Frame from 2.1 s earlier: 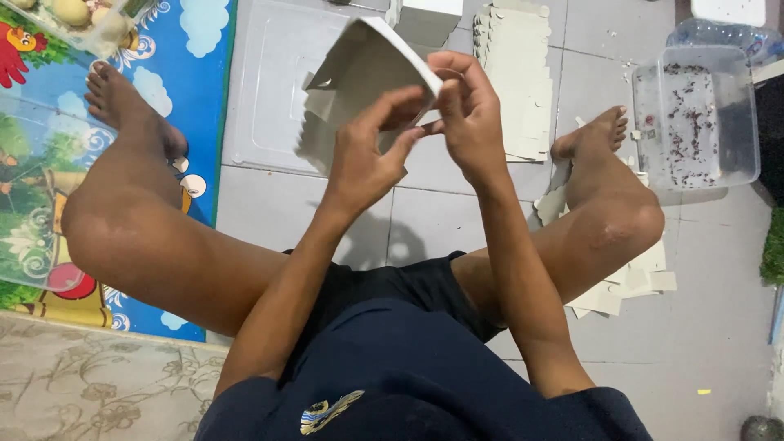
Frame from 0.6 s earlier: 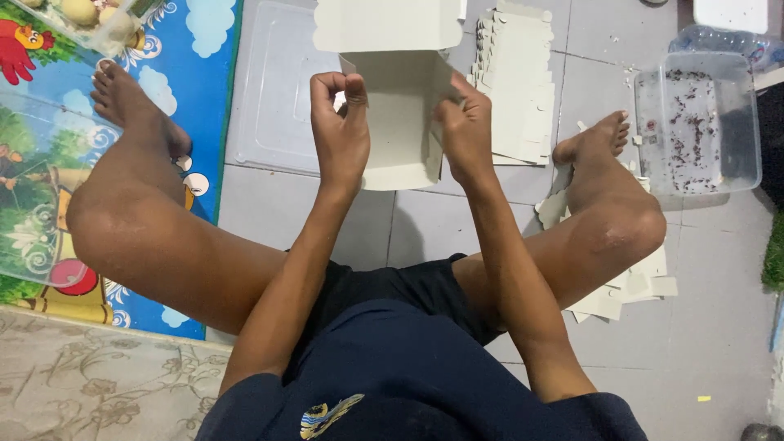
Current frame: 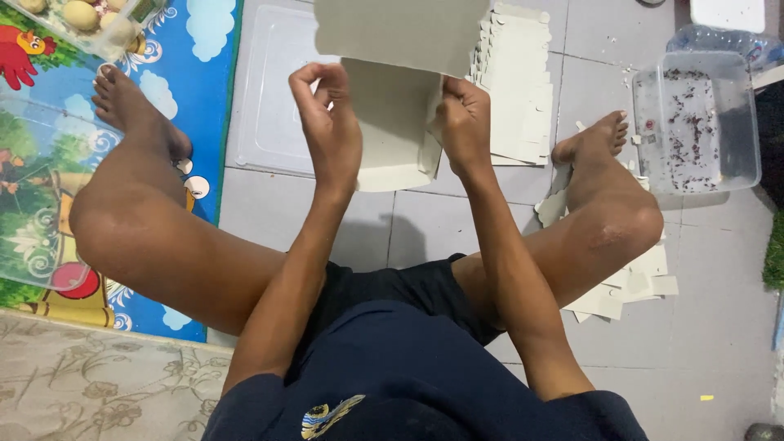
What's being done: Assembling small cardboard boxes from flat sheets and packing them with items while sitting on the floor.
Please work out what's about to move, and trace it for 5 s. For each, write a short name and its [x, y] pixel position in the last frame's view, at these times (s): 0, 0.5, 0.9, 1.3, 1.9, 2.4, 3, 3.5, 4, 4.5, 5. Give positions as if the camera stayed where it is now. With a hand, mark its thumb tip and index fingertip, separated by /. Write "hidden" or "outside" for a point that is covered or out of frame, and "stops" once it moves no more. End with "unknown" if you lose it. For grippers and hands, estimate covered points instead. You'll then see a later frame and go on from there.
white cardboard box with scalloped lid: [394, 83] [410, 75] [373, 76] [354, 73] [352, 83] [340, 129] [335, 121] [342, 133] [310, 108] [347, 121] [351, 84]
left hand: [339, 79]/[341, 71] [382, 90]/[364, 113] [391, 91]/[392, 93] [378, 92]/[379, 92] [402, 106]/[400, 94] [386, 100]/[388, 91] [315, 130]/[323, 116] [327, 86]/[343, 66] [308, 76]/[331, 52] [392, 102]/[399, 107] [400, 139]/[402, 121]
right hand: [444, 103]/[420, 79] [458, 79]/[443, 81] [420, 105]/[426, 73] [415, 94]/[419, 107] [417, 91]/[420, 98] [414, 95]/[412, 100] [409, 110]/[416, 119] [393, 131]/[408, 121] [392, 137]/[371, 102] [420, 132]/[397, 141] [391, 128]/[413, 92]

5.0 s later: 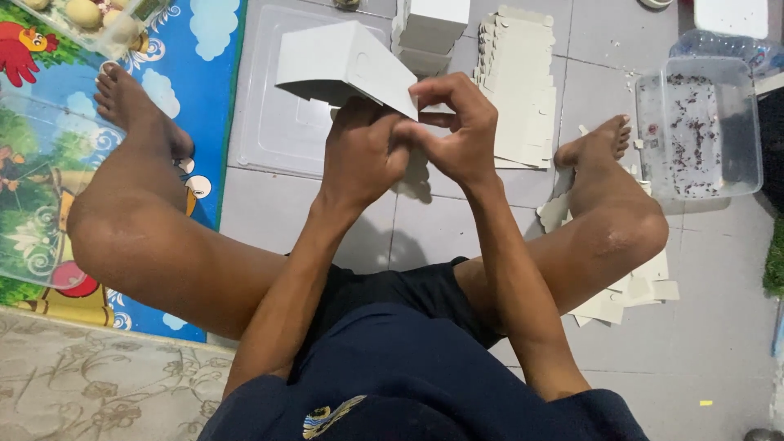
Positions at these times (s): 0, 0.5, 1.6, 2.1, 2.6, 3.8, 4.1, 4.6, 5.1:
white cardboard box with scalloped lid: [353, 83] [365, 93] [378, 98] [378, 98] [372, 118] [394, 106] [383, 133] [383, 139] [392, 148]
left hand: [402, 138]/[403, 121] [391, 104]/[390, 113] [412, 112]/[404, 84] [401, 118]/[405, 92] [407, 124]/[410, 103] [364, 118]/[334, 126] [331, 88]/[307, 41] [340, 81]/[337, 48] [337, 91]/[351, 78]
right hand: [393, 127]/[415, 92] [421, 93]/[421, 99] [423, 103]/[417, 104] [418, 122]/[425, 115] [433, 94]/[423, 115] [447, 81]/[462, 39] [427, 103]/[436, 37] [437, 82]/[432, 71] [437, 87]/[429, 69]

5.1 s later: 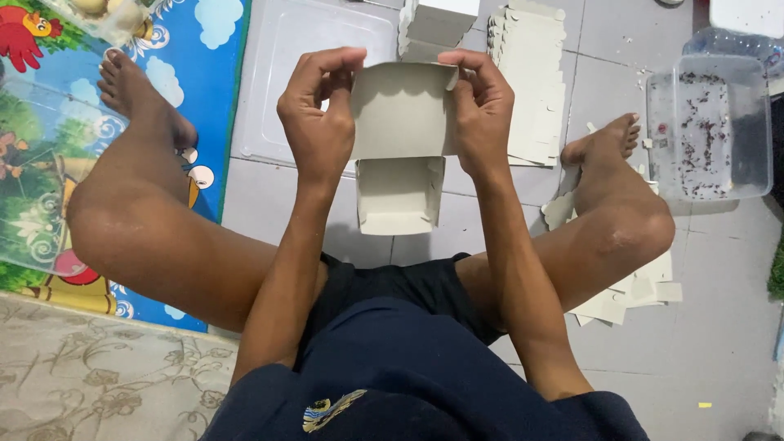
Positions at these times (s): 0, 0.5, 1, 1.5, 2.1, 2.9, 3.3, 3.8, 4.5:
white cardboard box with scalloped lid: [402, 141] [404, 115] [393, 103] [379, 90] [384, 101] [393, 87] [391, 89] [401, 96] [402, 123]
left hand: [348, 80]/[363, 68] [418, 108]/[416, 85] [403, 90]/[403, 83] [412, 95]/[409, 89] [408, 104]/[409, 98] [410, 98]/[405, 91] [414, 99]/[411, 94] [408, 95]/[406, 83] [406, 101]/[382, 92]
right hand: [449, 80]/[442, 61] [446, 83]/[436, 65] [422, 86]/[434, 74] [420, 93]/[422, 82] [420, 95]/[422, 89] [419, 97]/[419, 87] [421, 95]/[424, 91] [419, 96]/[429, 73] [413, 101]/[427, 63]

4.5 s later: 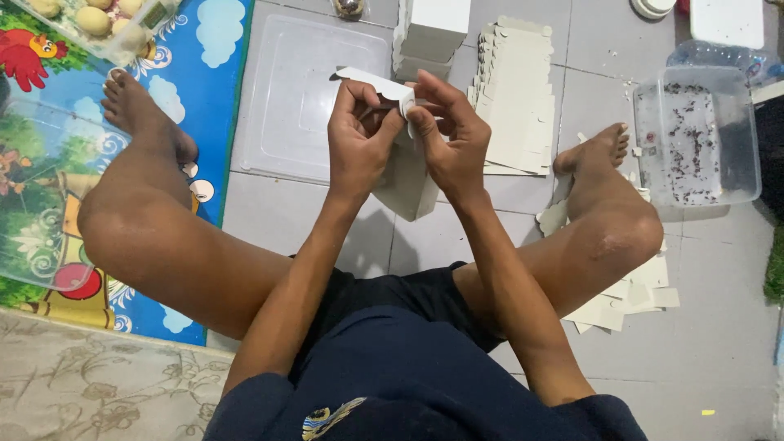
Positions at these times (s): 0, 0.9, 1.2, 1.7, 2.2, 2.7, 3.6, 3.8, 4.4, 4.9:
white cardboard box with scalloped lid: [398, 135] [380, 92] [362, 133] [357, 118] [397, 154] [358, 104] [339, 102] [327, 93] [346, 100] [336, 60]
left hand: [401, 114]/[378, 106] [408, 157]/[427, 150] [408, 105]/[414, 128] [421, 137]/[417, 142] [405, 133]/[404, 122] [420, 138]/[419, 128] [406, 113]/[416, 132] [404, 111]/[412, 132] [405, 114]/[409, 116] [414, 121]/[415, 103]
right hand: [408, 114]/[421, 79] [448, 91]/[444, 62] [405, 115]/[407, 98] [425, 96]/[418, 95] [418, 112]/[421, 124] [412, 112]/[424, 112] [423, 97]/[431, 109] [418, 101]/[427, 112] [413, 109]/[427, 121] [421, 108]/[434, 118]

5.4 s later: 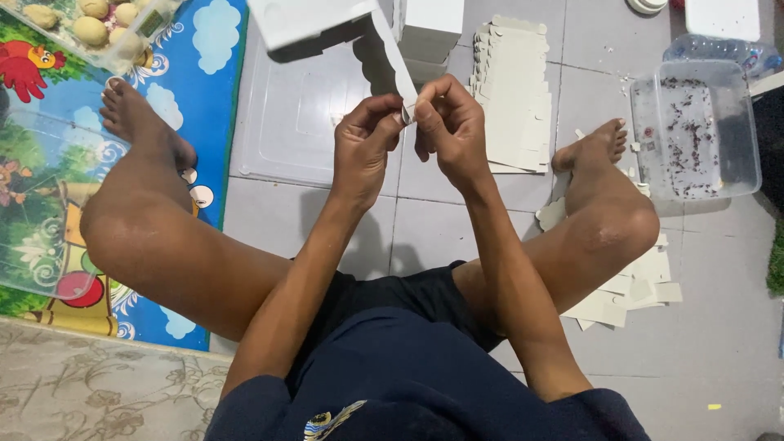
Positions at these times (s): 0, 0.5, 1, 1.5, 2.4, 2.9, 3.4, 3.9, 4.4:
white cardboard box with scalloped lid: [343, 27] [331, 75] [375, 148] [363, 129] [311, 125] [286, 116] [299, 136] [307, 135] [322, 134]
plastic-wrapped chocolate pastry: [353, 121] [353, 121] [353, 121] [353, 121] [353, 121] [353, 121] [346, 96] [326, 146] [326, 146]
left hand: [402, 120]/[402, 106] [401, 130]/[373, 98] [313, 104]/[303, 84] [276, 82]/[266, 66] [230, 83]/[235, 70] [230, 104]/[239, 104] [250, 123]/[255, 130] [263, 125]/[273, 127] [297, 125]/[294, 97]
right hand: [417, 107]/[420, 109] [412, 120]/[411, 121] [554, 176]/[586, 128] [602, 293]/[577, 221] [584, 262]/[578, 193] [397, 146]/[394, 117] [353, 123]/[342, 95] [340, 127]/[332, 113] [348, 108]/[339, 100]

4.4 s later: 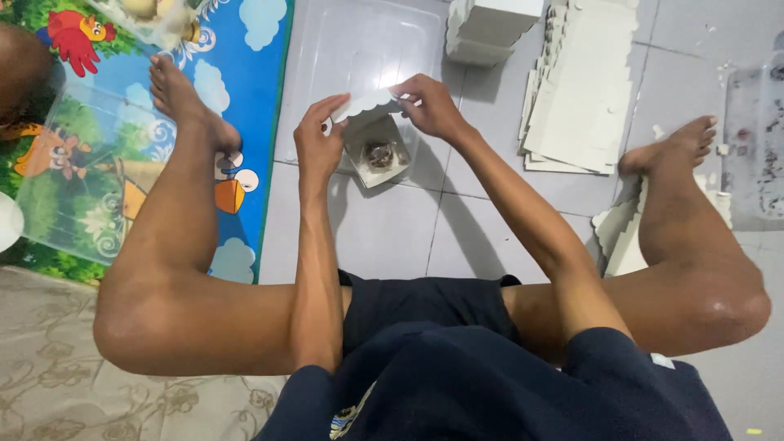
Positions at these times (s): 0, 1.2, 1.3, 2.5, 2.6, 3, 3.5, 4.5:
white cardboard box with scalloped lid: [374, 135] [374, 114] [372, 115] [368, 113] [365, 113] [425, 39] outside outside
left hand: [346, 125]/[346, 94] [347, 127]/[349, 130] [347, 126]/[350, 132] [343, 124]/[341, 123] [342, 126]/[341, 126] [353, 83]/[370, 84] [354, 92]/[375, 98] [360, 95]/[370, 98]
right hand: [405, 102]/[395, 93] [396, 118]/[402, 108] [397, 118]/[401, 110] [385, 126]/[395, 117] [382, 127]/[393, 113] [453, 61]/[439, 68] outside [530, 123]/[570, 117]

